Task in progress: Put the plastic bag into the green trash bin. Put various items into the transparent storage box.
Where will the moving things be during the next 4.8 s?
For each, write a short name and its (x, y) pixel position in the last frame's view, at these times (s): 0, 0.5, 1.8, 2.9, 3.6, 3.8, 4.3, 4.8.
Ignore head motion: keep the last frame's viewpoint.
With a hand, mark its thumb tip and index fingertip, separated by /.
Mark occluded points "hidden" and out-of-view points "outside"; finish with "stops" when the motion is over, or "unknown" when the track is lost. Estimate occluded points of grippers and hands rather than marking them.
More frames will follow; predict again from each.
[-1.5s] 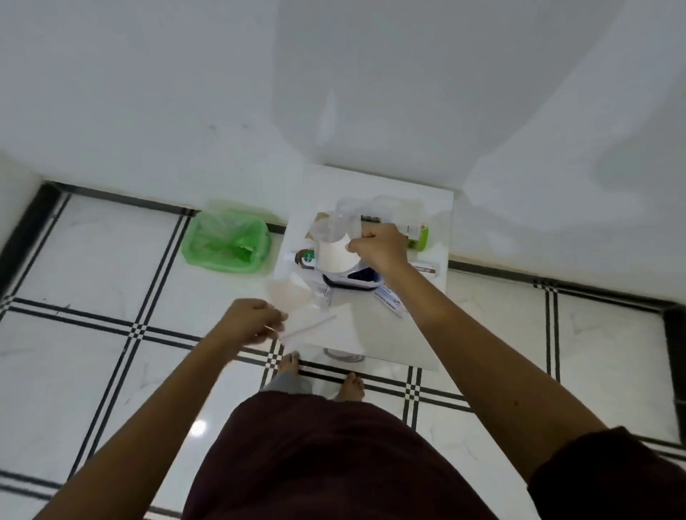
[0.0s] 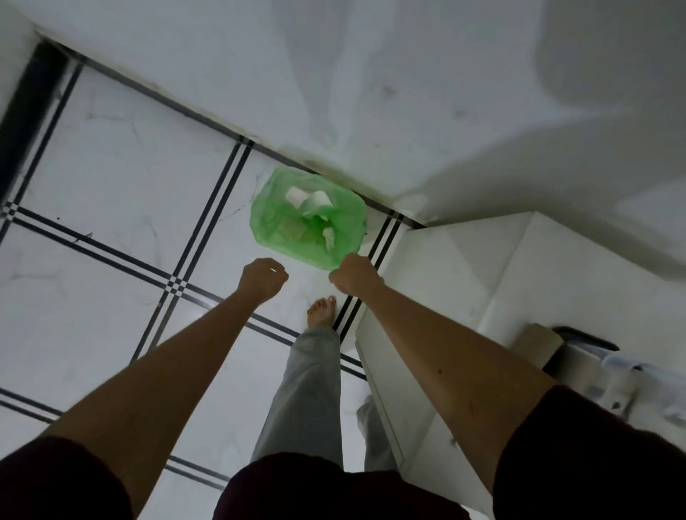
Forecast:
silver pill blister pack: (515, 472) (515, 472) (515, 472) (462, 471) (563, 419) (565, 420) (539, 402) (539, 402)
white and green cotton swab pack: (661, 391) (661, 391) (661, 390) outside (648, 400) (630, 390) (628, 417) (628, 417)
left hand: (286, 274)/(283, 273) (336, 281)/(338, 269) (604, 475)/(605, 462) (506, 489)/(504, 481) (623, 455)/(634, 434) (637, 473)/(630, 452) (549, 389)/(545, 371) (494, 431)/(505, 399)
right hand: (334, 277)/(341, 277) (381, 291)/(380, 288) outside outside (672, 443)/outside (656, 431)/(670, 399) outside (616, 475)/(622, 458)

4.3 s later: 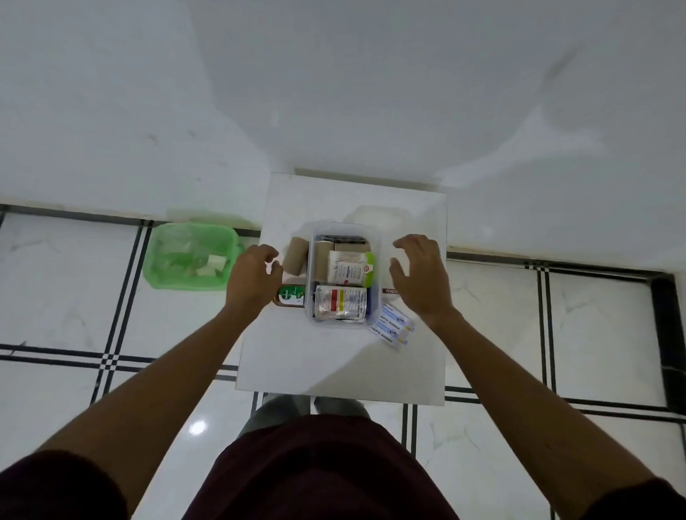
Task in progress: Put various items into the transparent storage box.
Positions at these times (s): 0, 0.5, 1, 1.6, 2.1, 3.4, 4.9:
brown bottle with green label: (289, 295) (292, 294) (289, 300) (266, 279) (349, 303) (328, 310) (328, 310)
blue and white adhesive bandage strips: (391, 324) (387, 322) (383, 324) (405, 315) (383, 246) (342, 242) (342, 242)
tan bandage roll: (295, 255) (295, 255) (295, 255) (295, 255) (295, 255) (298, 255) (341, 312)
long white and red ointment box: (391, 292) (391, 292) (391, 292) (391, 292) (391, 292) (391, 292) (409, 263)
left hand: (275, 264)/(275, 256) (280, 320)/(282, 294) (282, 318)/(278, 296) (268, 298)/(260, 272) (344, 311)/(348, 285) (295, 252)/(289, 264) (295, 261)/(292, 257)
right hand: (396, 260)/(397, 246) (388, 322)/(396, 312) (379, 327)/(395, 308) (410, 306)/(411, 304) (401, 242)/(393, 238) (376, 236)/(378, 233) (401, 266)/(417, 260)

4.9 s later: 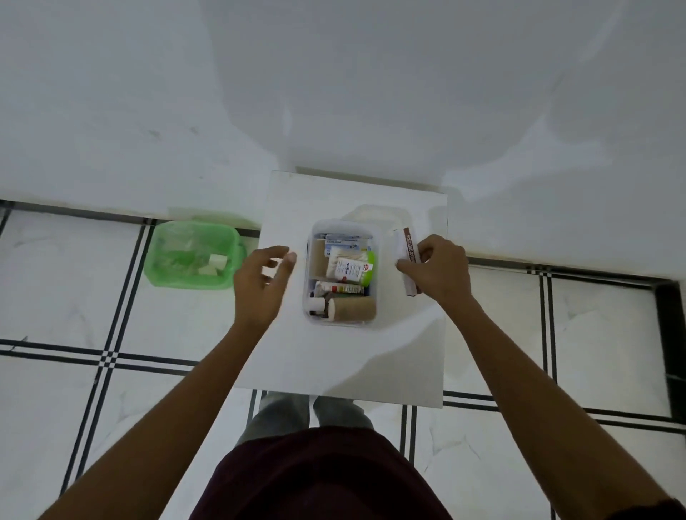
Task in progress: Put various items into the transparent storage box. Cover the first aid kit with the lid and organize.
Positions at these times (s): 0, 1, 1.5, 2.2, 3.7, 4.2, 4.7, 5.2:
long white and red ointment box: (407, 261) (319, 263) (317, 266) (297, 260) hidden hidden hidden hidden
transparent storage box: (342, 273) (337, 272) (338, 272) (320, 268) (336, 274) stops
dark lid with first aid label: hidden (297, 270) (297, 270) (363, 279) (333, 266) stops
left hand: (292, 256)/(289, 252) (281, 259)/(286, 251) (306, 275)/(305, 266) (290, 282)/(293, 255) (308, 262)/(297, 253) (310, 292)/(303, 292) (310, 293)/(305, 303) (342, 312)/(311, 297)
right hand: (399, 263)/(415, 258) (317, 274)/(321, 268) (312, 281)/(322, 254) (365, 289)/(381, 295) (360, 274)/(373, 260) (366, 303)/(373, 306) (366, 303)/(375, 304) (358, 306)/(373, 300)

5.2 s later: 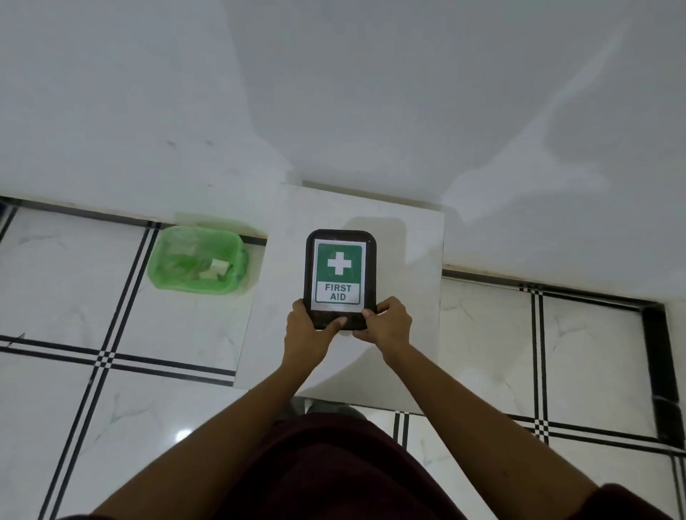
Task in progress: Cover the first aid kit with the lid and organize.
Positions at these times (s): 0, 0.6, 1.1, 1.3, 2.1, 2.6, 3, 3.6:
left hand: (343, 319)/(315, 304) (338, 316)/(312, 307) (337, 316)/(310, 308) (340, 316)/(306, 307) (312, 284)/(308, 287) (315, 251)/(309, 253) (313, 251)/(309, 254) (338, 257)/(327, 228)
right hand: (358, 314)/(372, 309) (351, 316)/(370, 311) (350, 318)/(368, 310) (348, 315)/(367, 311) (373, 286)/(374, 297) (371, 259)/(374, 262) (371, 261)/(373, 269) (342, 258)/(362, 234)

